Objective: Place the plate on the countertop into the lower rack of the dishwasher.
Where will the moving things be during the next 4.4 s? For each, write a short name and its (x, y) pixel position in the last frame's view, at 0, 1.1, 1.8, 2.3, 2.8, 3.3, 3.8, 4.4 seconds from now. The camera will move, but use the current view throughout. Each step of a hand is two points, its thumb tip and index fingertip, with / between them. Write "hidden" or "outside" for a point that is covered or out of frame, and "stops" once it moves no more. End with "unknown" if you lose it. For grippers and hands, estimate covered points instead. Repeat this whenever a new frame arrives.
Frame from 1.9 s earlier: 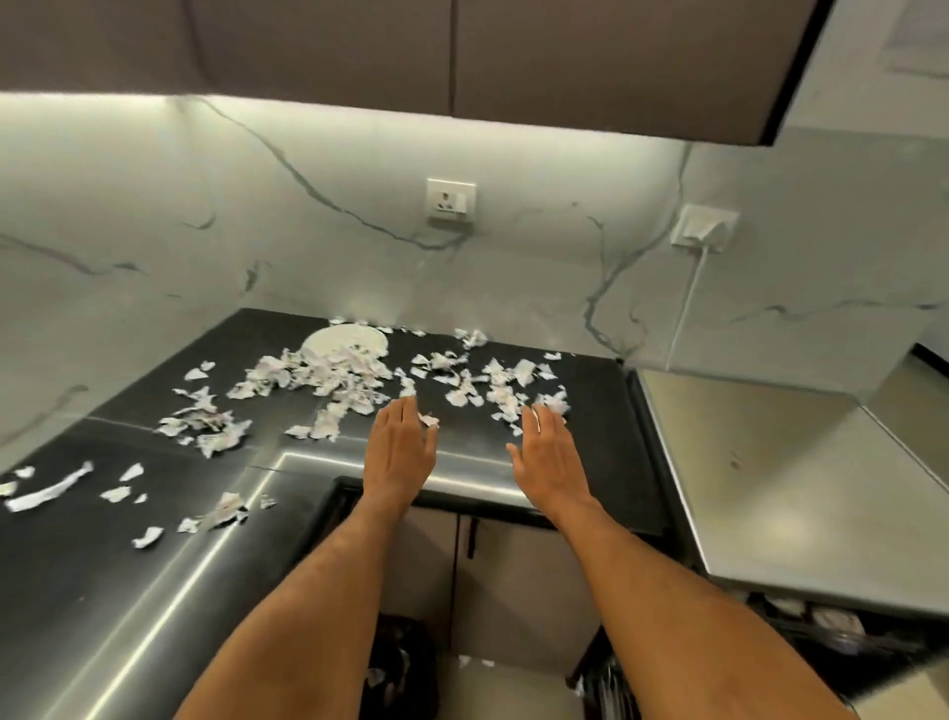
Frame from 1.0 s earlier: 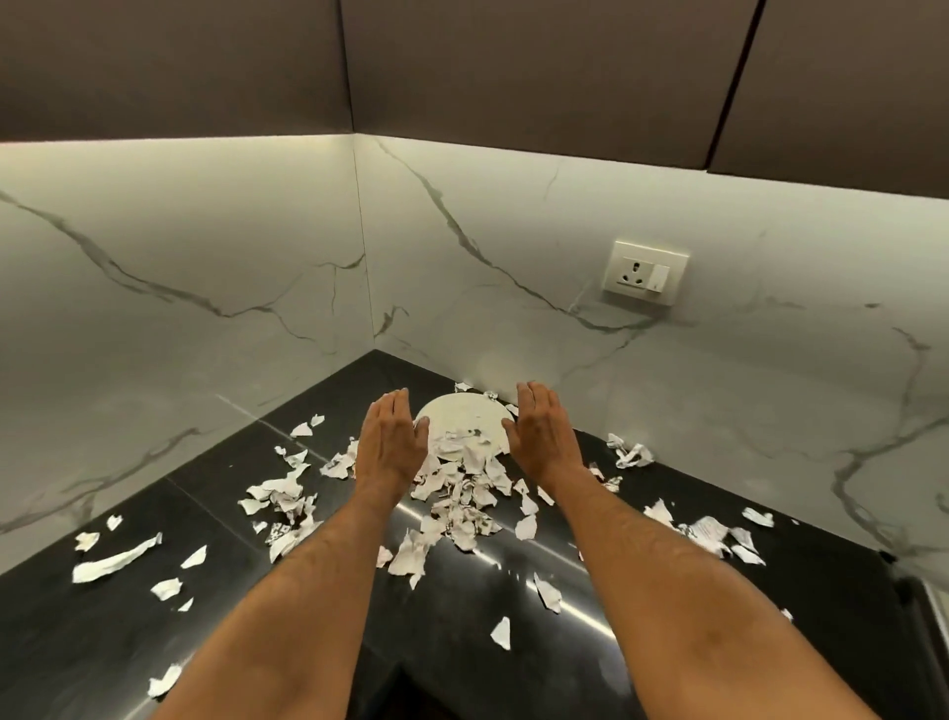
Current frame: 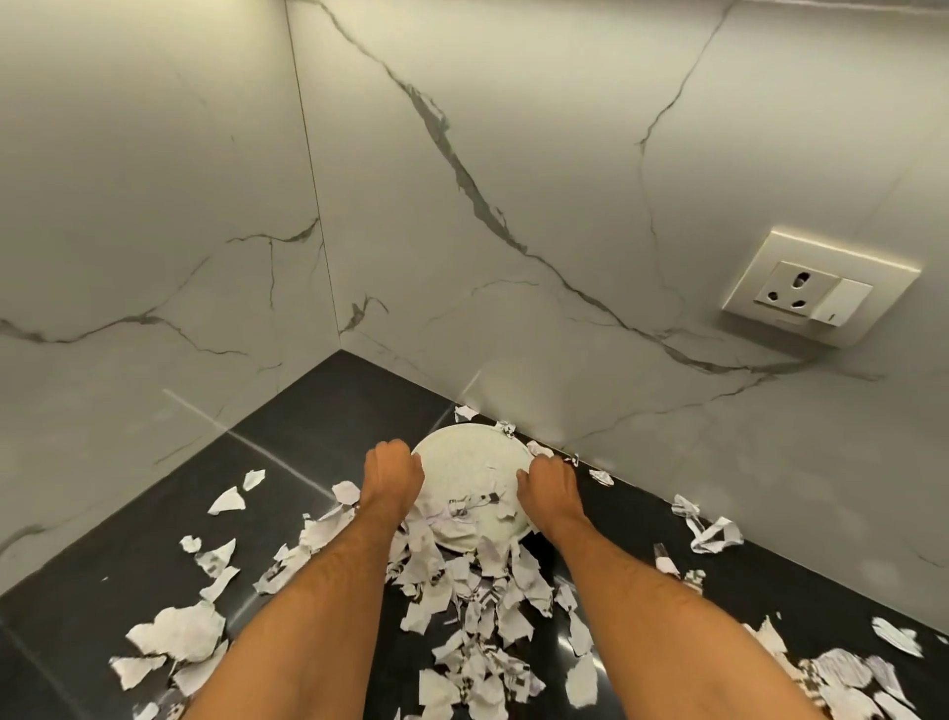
pale speckled plate: (472, 482) (507, 407) (630, 578) outside outside hidden hidden outside
left hand: (411, 451)/(401, 462) (419, 381)/(420, 375) (563, 575)/(548, 559) outside unknown
right hand: (525, 465)/(536, 465) (557, 422)/(589, 399) (714, 613)/(753, 571) outside unknown

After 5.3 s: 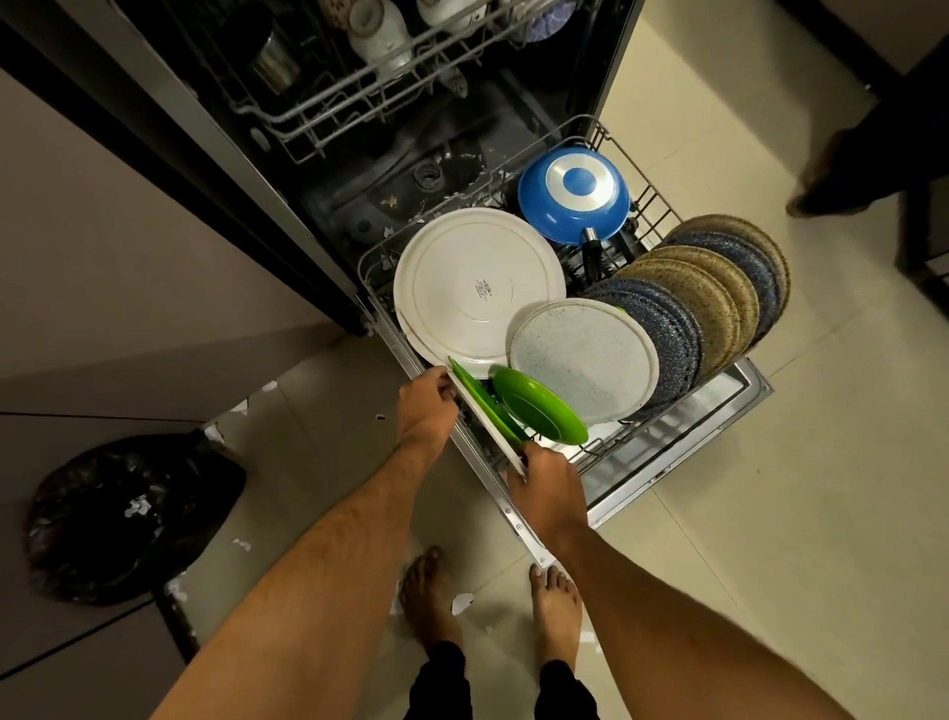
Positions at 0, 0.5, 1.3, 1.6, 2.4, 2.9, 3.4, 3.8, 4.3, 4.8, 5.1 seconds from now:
pale speckled plate: (486, 419) (484, 426) (493, 441) stops
lower dishwasher wire rack: (552, 304) (552, 304) (552, 304) (552, 304) (552, 304) (526, 296) (505, 266) (483, 231) (455, 191) (428, 171) (417, 162)
left hand: (446, 393)/(453, 372) (437, 406)/(441, 383) (471, 461)/(447, 430) (492, 503)/(462, 475) (669, 437)/(646, 420) (647, 444)/(642, 418) (612, 406)/(614, 380) (573, 349)/(576, 325) (528, 287)/(536, 264) (488, 228)/(499, 214) (473, 186)/(479, 185)
right hand: (508, 468)/(516, 454) (504, 480)/(511, 459) (564, 478)/(556, 428) (605, 482)/(590, 440) (715, 403)/(702, 381) (697, 392)/(705, 392) (664, 344)/(674, 350) (627, 299)/(631, 299) (583, 241)/(584, 241) (544, 188)/(547, 191) (517, 154)/(525, 157)

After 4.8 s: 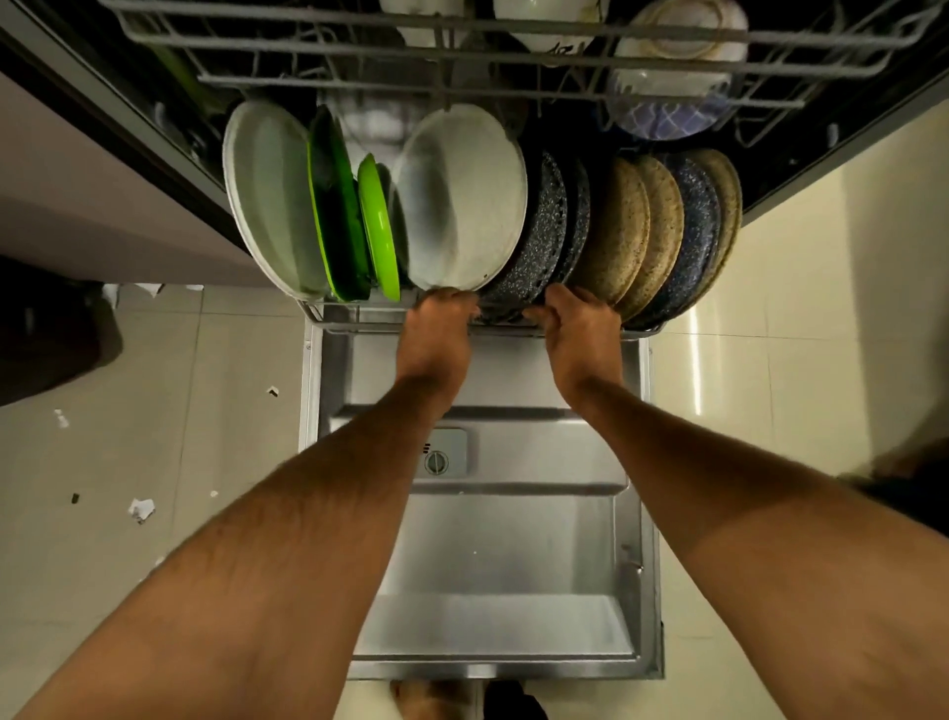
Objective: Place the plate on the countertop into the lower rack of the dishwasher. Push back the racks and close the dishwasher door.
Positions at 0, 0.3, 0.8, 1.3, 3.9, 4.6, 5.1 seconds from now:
lower dishwasher wire rack: (480, 186) (481, 166) (486, 155) (498, 156) hidden hidden hidden
stainless steel dishwasher door: (482, 490) (482, 490) (482, 490) (482, 490) (481, 429) (490, 489) (499, 451)
left hand: (444, 313)/(474, 304) (459, 254)/(476, 254) (449, 213)/(468, 207) (458, 220)/(455, 204) outside outside outside
right hand: (546, 311)/(545, 318) (543, 250)/(548, 260) (540, 210)/(545, 221) (547, 241)/(553, 222) outside outside outside

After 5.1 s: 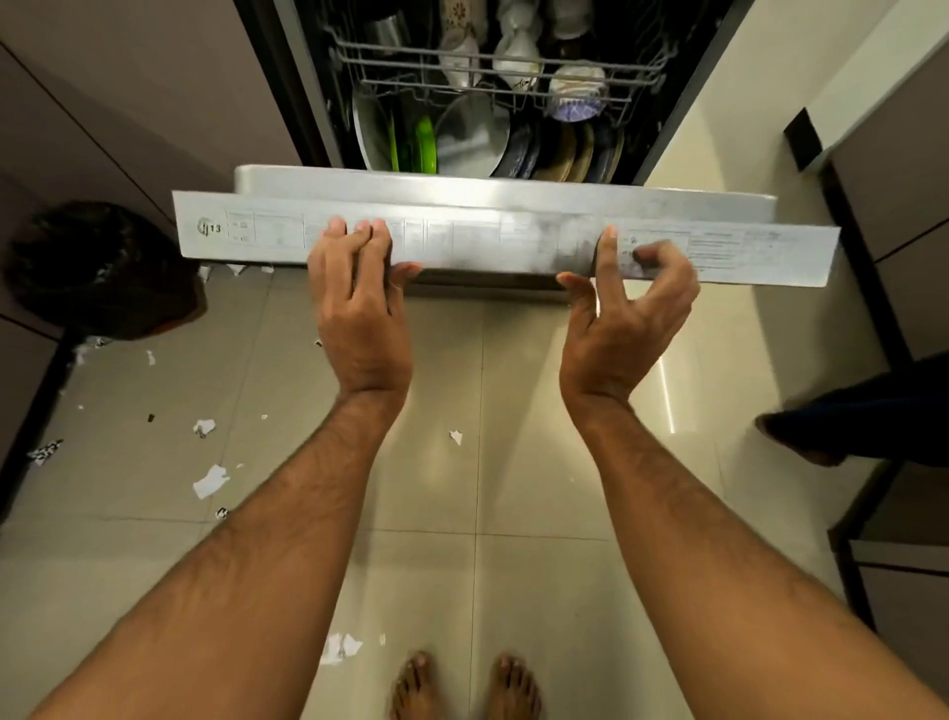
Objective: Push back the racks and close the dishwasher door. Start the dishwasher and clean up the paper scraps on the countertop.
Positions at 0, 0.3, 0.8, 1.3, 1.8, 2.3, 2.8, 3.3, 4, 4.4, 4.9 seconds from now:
stainless steel dishwasher door: (497, 238) (503, 189) (501, 130) (500, 114) (494, 104) (493, 109) (498, 122) (473, 148) stops
left hand: (406, 254)/(373, 228) (406, 141)/(380, 121) (408, 15)/outside outside outside outside outside outside outside unknown
right hand: (582, 254)/(624, 225) (593, 154)/(622, 126) (606, 35)/outside outside outside outside outside outside outside outside outside

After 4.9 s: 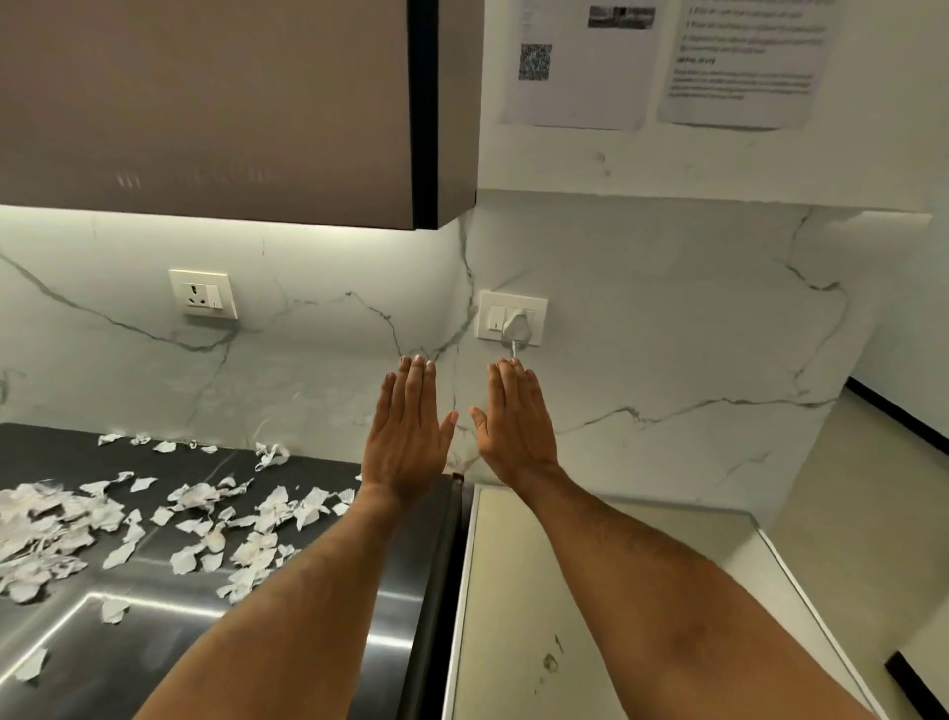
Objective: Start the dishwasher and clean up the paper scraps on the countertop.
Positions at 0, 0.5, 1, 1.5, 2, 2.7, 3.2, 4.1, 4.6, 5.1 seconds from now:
left hand: (449, 410)/(419, 364) (439, 373)/(417, 336) (435, 386)/(412, 350) (436, 455)/(410, 413) (427, 653)/(403, 589) outside outside outside outside outside
right hand: (475, 411)/(497, 370) (457, 369)/(478, 335) (460, 393)/(478, 359) (478, 459)/(498, 419) (486, 622)/(511, 566) outside outside outside stops

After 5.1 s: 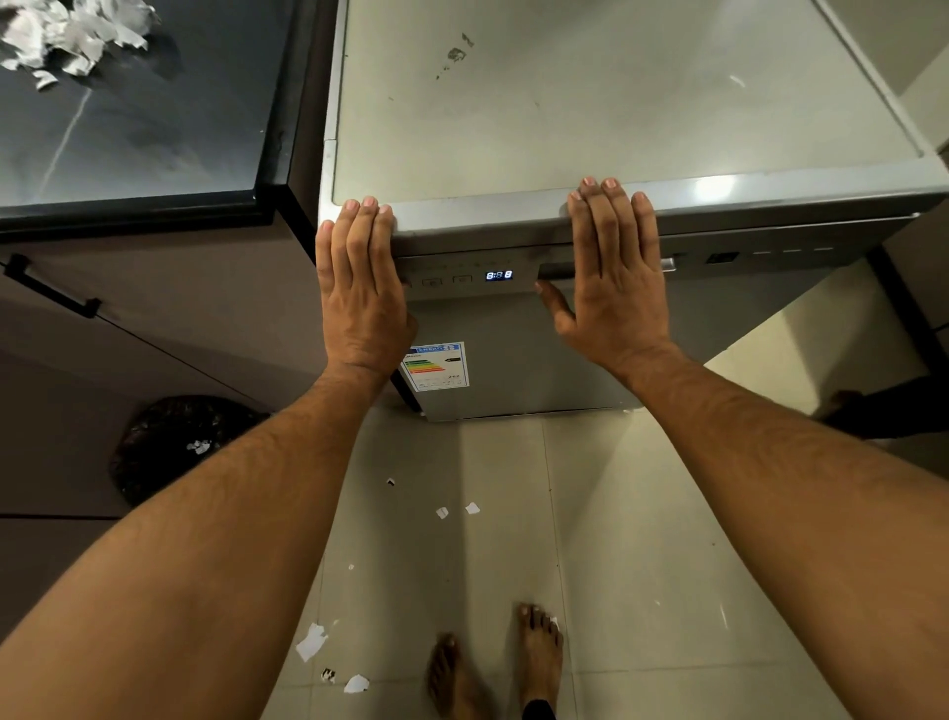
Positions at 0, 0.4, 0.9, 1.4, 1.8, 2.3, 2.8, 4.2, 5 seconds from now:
left hand: (386, 279)/(372, 205) (404, 276)/(374, 205) (405, 276)/(373, 205) (405, 277)/(374, 205) (405, 277)/(374, 207) (407, 277)/(373, 206) (407, 277)/(374, 207) (388, 291)/(375, 206) (301, 210)/(229, 88)
right hand: (546, 273)/(587, 186) (539, 272)/(588, 187) (538, 266)/(589, 186) (537, 264)/(589, 186) (538, 259)/(589, 187) (546, 252)/(590, 188) (546, 249)/(590, 187) (549, 256)/(589, 187) (463, 162)/(505, 85)

